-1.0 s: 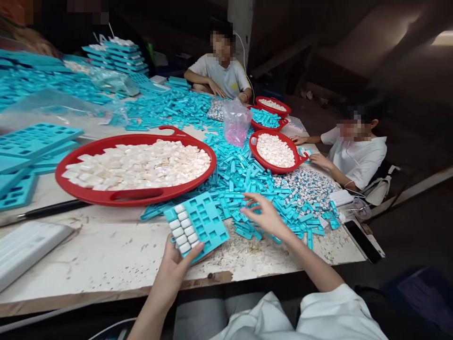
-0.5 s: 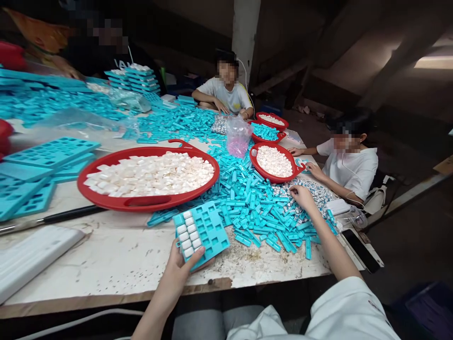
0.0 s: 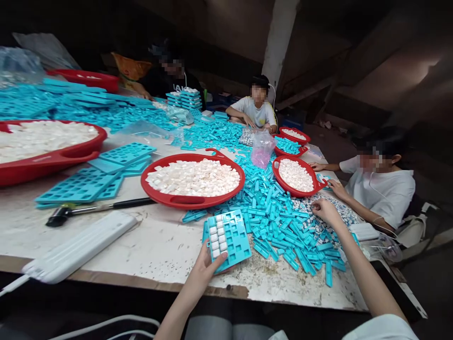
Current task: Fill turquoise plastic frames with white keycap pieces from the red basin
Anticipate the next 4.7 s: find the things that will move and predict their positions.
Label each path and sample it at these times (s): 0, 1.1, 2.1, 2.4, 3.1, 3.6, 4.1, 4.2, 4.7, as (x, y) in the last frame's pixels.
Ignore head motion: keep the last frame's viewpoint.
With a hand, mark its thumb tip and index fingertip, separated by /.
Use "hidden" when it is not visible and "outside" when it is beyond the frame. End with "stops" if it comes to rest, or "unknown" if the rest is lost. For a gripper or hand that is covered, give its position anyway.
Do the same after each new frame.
right hand: (315, 209)/(311, 208) (229, 267)/(223, 265) (230, 264)/(224, 261) (230, 263)/(225, 261) (229, 264)/(221, 260) (229, 195)/(221, 193) (219, 186)/(217, 184) (220, 185)/(217, 182) (239, 232)/(234, 234)

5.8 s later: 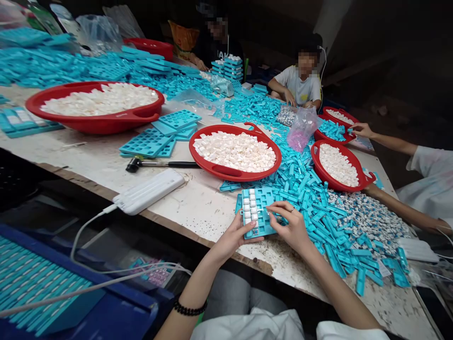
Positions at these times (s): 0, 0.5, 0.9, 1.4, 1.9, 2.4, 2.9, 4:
white keycap: hidden (267, 222) (267, 225) (258, 232) hidden hidden hidden hidden
left hand: (257, 220)/(253, 202) (259, 223)/(255, 202) (259, 219)/(253, 200) (259, 221)/(253, 202) (262, 227)/(258, 204) (265, 231)/(259, 203) (262, 234)/(259, 222) (263, 228)/(261, 209)
right hand: (271, 214)/(264, 211) (270, 225)/(263, 218) (270, 228)/(265, 218) (262, 235)/(258, 231) (262, 235)/(257, 233) (262, 237)/(261, 229) (260, 240)/(259, 232) unknown

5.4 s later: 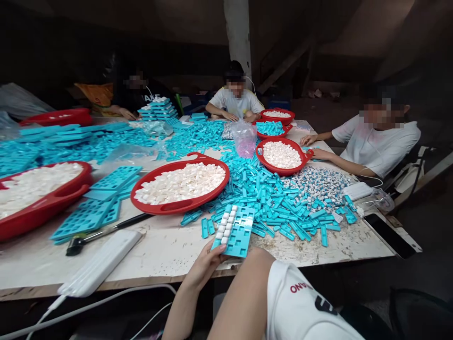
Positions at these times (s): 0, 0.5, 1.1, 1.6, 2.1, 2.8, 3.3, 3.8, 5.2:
left hand: (227, 243)/(231, 230) (221, 240)/(218, 229) (223, 238)/(224, 226) (213, 238)/(215, 223) (216, 235)/(220, 226) (218, 236)/(222, 228) (217, 232)/(223, 233) (210, 238)/(216, 230) (215, 236)/(220, 226)

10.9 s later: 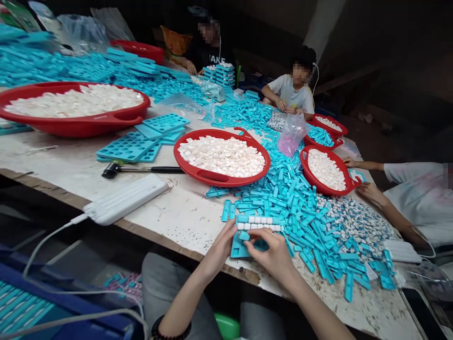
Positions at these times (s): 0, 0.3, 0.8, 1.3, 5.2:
left hand: (237, 224)/(240, 214) (237, 227)/(240, 216) (247, 233)/(242, 216) (252, 242)/(247, 222) (244, 231)/(242, 216)
right hand: (250, 241)/(246, 236) (249, 239)/(243, 235) (249, 240)/(243, 237) (254, 241)/(251, 235) (261, 259)/(258, 253)

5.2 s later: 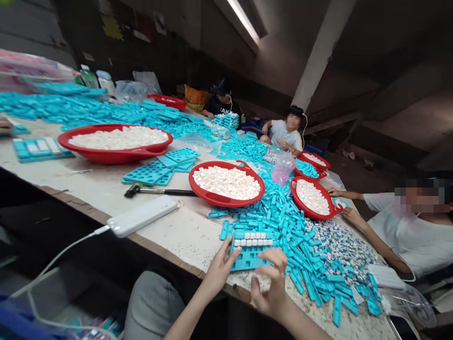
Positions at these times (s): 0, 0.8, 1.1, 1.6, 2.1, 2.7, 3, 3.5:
left hand: (240, 247)/(239, 236) (240, 247)/(235, 240) (239, 247)/(233, 239) (246, 253)/(237, 241) (247, 251)/(241, 241) (244, 249)/(241, 239) (243, 255)/(239, 242) (243, 255)/(242, 244)
right hand: (255, 267)/(252, 260) (284, 233)/(282, 231) (317, 236)/(317, 234) (319, 237)/(318, 239) (318, 233)/(321, 237) (286, 240)/(285, 238) (257, 266)/(250, 263) (253, 271)/(247, 263)

